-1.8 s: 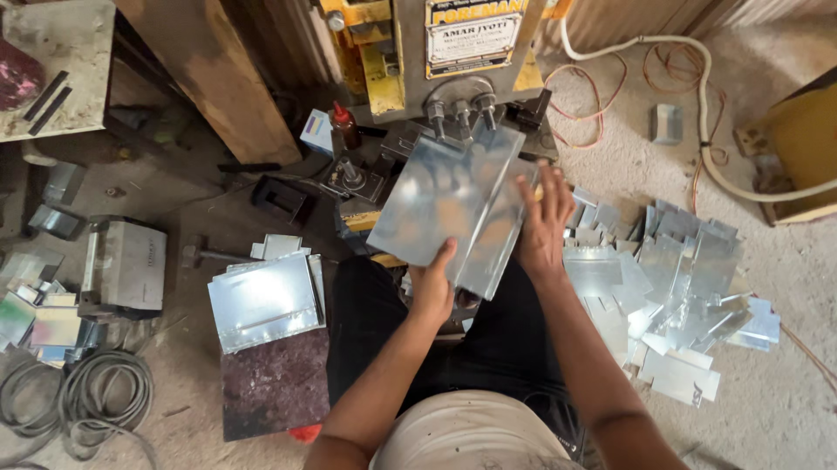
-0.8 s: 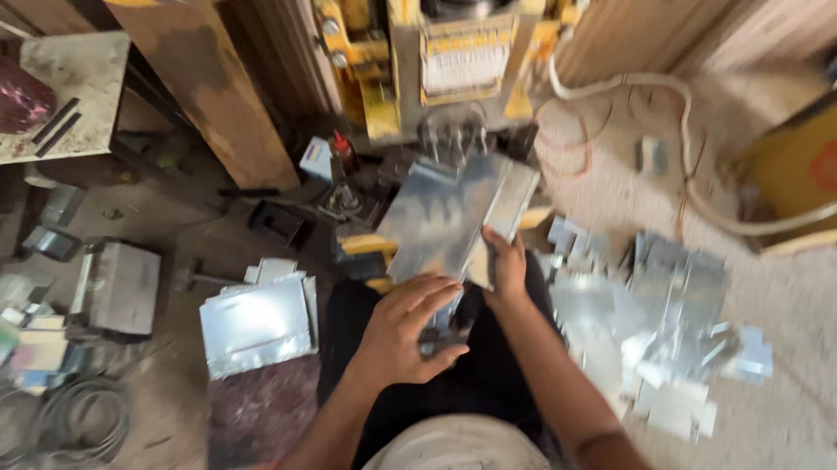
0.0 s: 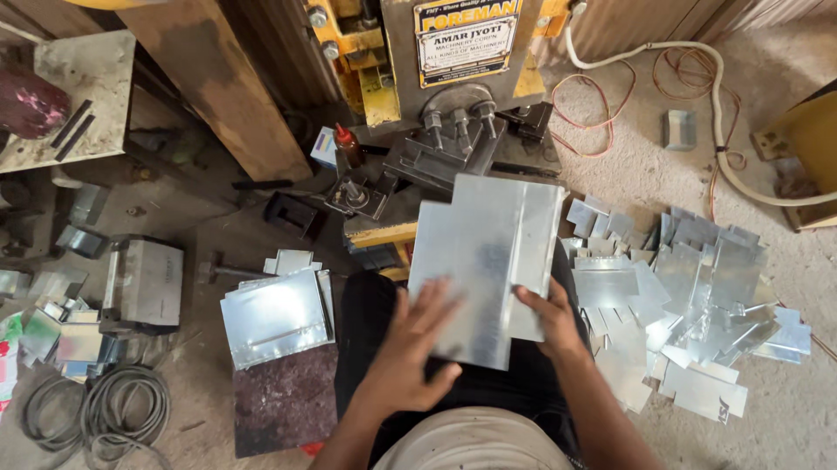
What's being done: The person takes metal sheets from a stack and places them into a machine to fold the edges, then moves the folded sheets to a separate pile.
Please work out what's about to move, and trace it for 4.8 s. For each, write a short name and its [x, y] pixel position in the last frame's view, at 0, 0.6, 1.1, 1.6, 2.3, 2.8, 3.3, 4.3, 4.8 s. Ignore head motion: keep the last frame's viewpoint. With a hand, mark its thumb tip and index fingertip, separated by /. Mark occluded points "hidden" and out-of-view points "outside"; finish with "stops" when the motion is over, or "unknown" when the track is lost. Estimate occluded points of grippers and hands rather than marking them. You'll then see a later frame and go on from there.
silver metal sheet: [484, 268] [481, 255] [489, 217] [488, 218] [486, 215] [507, 215] [684, 266] [643, 309] [643, 309]
silver metal sheet: [275, 316] [275, 316] [275, 316] [275, 316] [275, 316] [275, 316] [276, 318] [246, 257] [466, 271]
left hand: [461, 358]/[452, 295] [455, 295]/[447, 281] [455, 233]/[453, 229] [456, 232]/[459, 226] [456, 229]/[459, 223] [459, 236]/[475, 240] [309, 316]/[268, 340] [270, 342]/[260, 328] [412, 317]/[417, 286]
right hand: [520, 287]/[519, 265] [597, 278]/[539, 261] [562, 225]/[556, 217] [561, 220]/[555, 207] [561, 218]/[557, 206] [579, 230]/[572, 224] [641, 295]/[641, 280] [528, 281]/[517, 276] [498, 320]/[500, 295]

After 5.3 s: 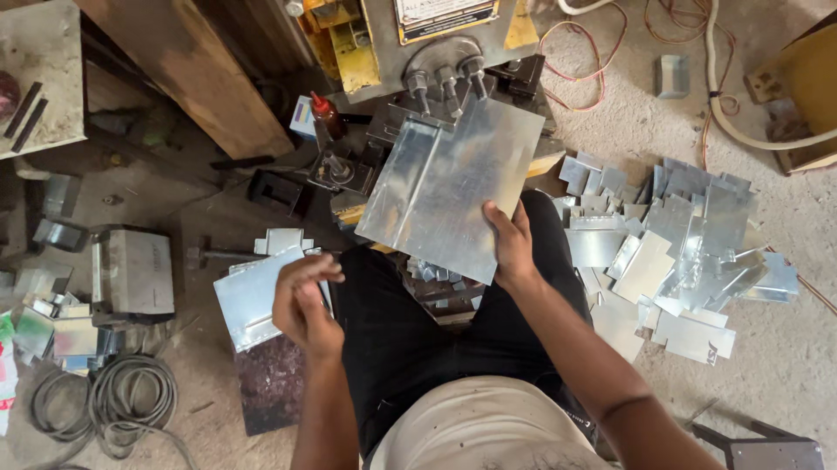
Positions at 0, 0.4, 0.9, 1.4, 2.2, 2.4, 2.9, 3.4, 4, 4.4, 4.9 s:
silver metal sheet: [451, 189] [457, 177] [449, 230] [450, 175] [478, 216] [476, 207] [463, 166] [466, 231] [484, 155] [486, 151] [495, 153]
left hand: [306, 279]/[321, 256] [434, 240]/[460, 206] [414, 279]/[412, 260] [438, 208]/[424, 192] [392, 357]/[432, 311] [398, 339]/[440, 305] [356, 277]/[386, 255] [383, 202]/[402, 195] [438, 166]/[424, 161] [442, 155]/[422, 153] [442, 187]/[438, 171]
right hand: [489, 203]/[489, 187] [491, 191]/[493, 176] [495, 259]/[492, 240] [499, 158]/[503, 140] [520, 243]/[538, 224] [512, 232]/[517, 207] [499, 170]/[507, 151] [511, 211]/[507, 186] [581, 178]/[545, 176] [583, 172]/[554, 162] [567, 171]/[561, 178]

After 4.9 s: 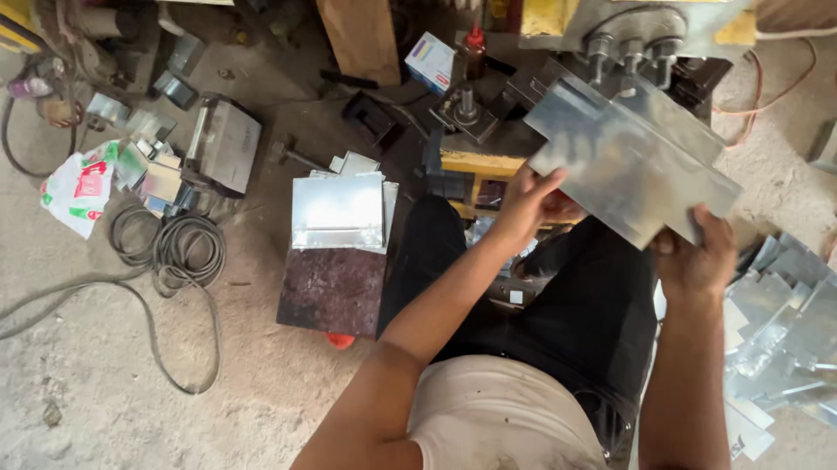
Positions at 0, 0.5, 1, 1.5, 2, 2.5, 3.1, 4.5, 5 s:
silver metal sheet: [630, 162] [833, 296] [733, 318] stops
silver metal sheet: [337, 213] [352, 202] [346, 205] [341, 207] [352, 188] [549, 243] [604, 169] [585, 194] [632, 147]
left hand: [558, 177]/[556, 160] [403, 225]/[372, 209] [394, 244]/[373, 223] [378, 239]/[378, 220] [295, 196]/[286, 191] [497, 161]/[497, 154] [526, 252]/[536, 214] [523, 168]/[521, 154] [578, 152]/[563, 145]
right hand: [702, 208]/[691, 213] [764, 346]/[751, 313] [703, 301]/[692, 285] [687, 305]/[678, 291] [623, 268]/[612, 255] [593, 298]/[587, 282] [609, 201]/[596, 193] [656, 179]/[628, 170] [688, 191]/[687, 174]

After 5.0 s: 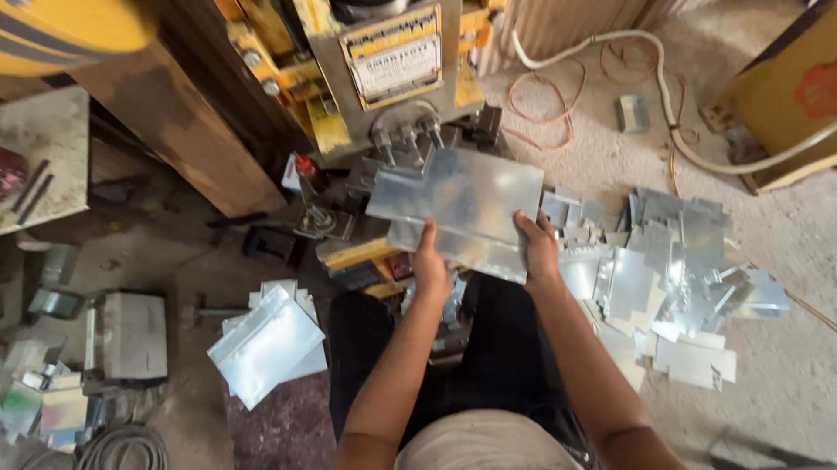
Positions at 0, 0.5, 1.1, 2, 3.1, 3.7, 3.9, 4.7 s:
silver metal sheet: [458, 211] [463, 213] [458, 238] [434, 223] [453, 239] [465, 217] [495, 212] hidden
silver metal sheet: [267, 346] [267, 346] [267, 346] [267, 346] [267, 346] [267, 346] [267, 346] [248, 361]
left hand: [431, 227]/[423, 223] [435, 220]/[425, 216] [330, 261]/[377, 241] [408, 266]/[406, 253] [414, 269]/[408, 256] [422, 223]/[415, 222] [396, 242]/[408, 235] [308, 312]/[268, 305]
right hand: [520, 221]/[517, 208] [522, 210]/[520, 198] [520, 223]/[512, 210] [461, 238]/[453, 235] [514, 257]/[495, 256] [520, 220]/[510, 220] [540, 234]/[531, 226] [600, 290]/[584, 278]

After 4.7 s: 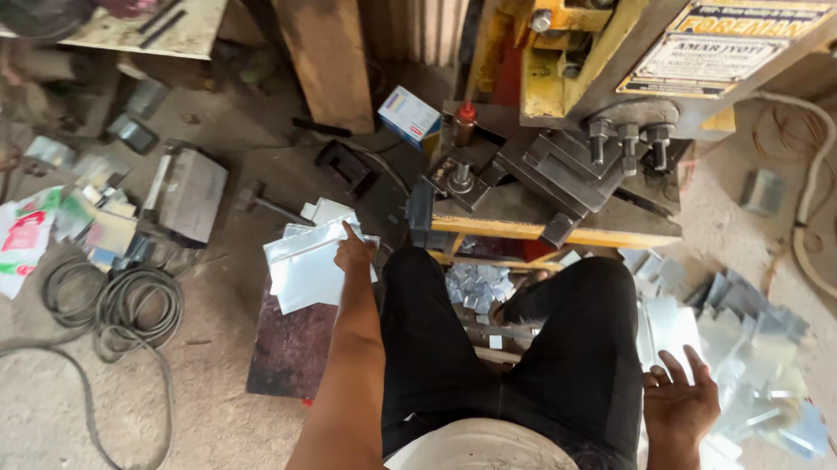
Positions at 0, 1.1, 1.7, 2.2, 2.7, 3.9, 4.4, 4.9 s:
silver metal sheet: [311, 265] [294, 263] [532, 264] [575, 240] [579, 240] [610, 232] [581, 270] [564, 279]
left hand: [375, 241]/[340, 217] [244, 271]/[210, 256] [435, 272]/[412, 252] [471, 295]/[450, 268] [514, 213]/[502, 199] [560, 219]/[551, 206] [501, 227]/[520, 225] [491, 301]/[496, 282]
right hand: [705, 370]/[686, 347] [514, 297]/[499, 293] [529, 325]/[522, 299] [607, 258]/[593, 246] [602, 265]/[589, 253] [662, 258]/[654, 245] [659, 264]/[634, 257] [657, 328]/[597, 294]

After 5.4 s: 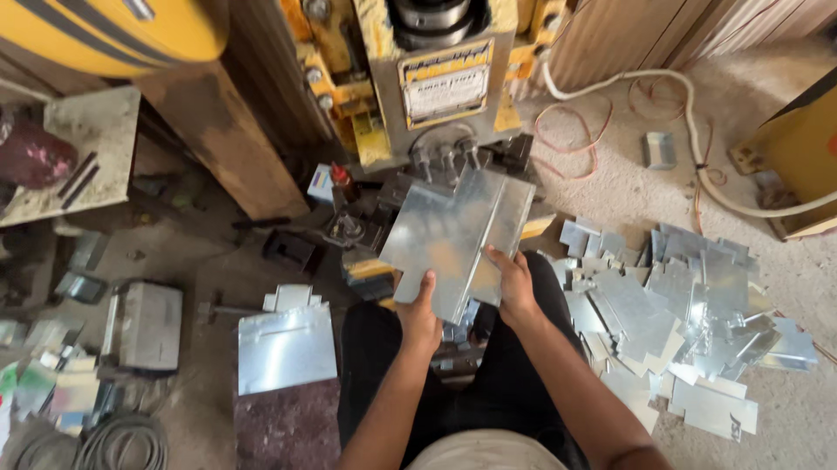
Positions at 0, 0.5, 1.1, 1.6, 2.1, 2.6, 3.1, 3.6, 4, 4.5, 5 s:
silver metal sheet: [460, 242] [459, 246] [473, 247] [483, 234] [488, 236] [648, 255] [623, 272] hidden hidden hidden hidden
silver metal sheet: [286, 347] [286, 347] [286, 347] [286, 347] [286, 347] [286, 347] [281, 367] [296, 365] [281, 384] [279, 368] [281, 368]
left hand: [431, 274]/[418, 257] [379, 279]/[403, 257] [438, 261]/[429, 249] [459, 245]/[442, 238] [466, 243]/[442, 235] [304, 349]/[277, 354] [341, 337]/[320, 313] [357, 371]/[351, 341] [330, 383]/[314, 382] [296, 389]/[260, 422] [280, 390]/[276, 394]
right hand: [492, 249]/[485, 244] [493, 258]/[485, 250] [562, 258]/[525, 249] [547, 243]/[541, 233] [547, 246]/[544, 233] [663, 292]/[652, 276] [646, 296]/[637, 288] [594, 282]/[587, 278] [596, 281]/[591, 277] [555, 290]/[548, 288] [519, 302]/[510, 302]

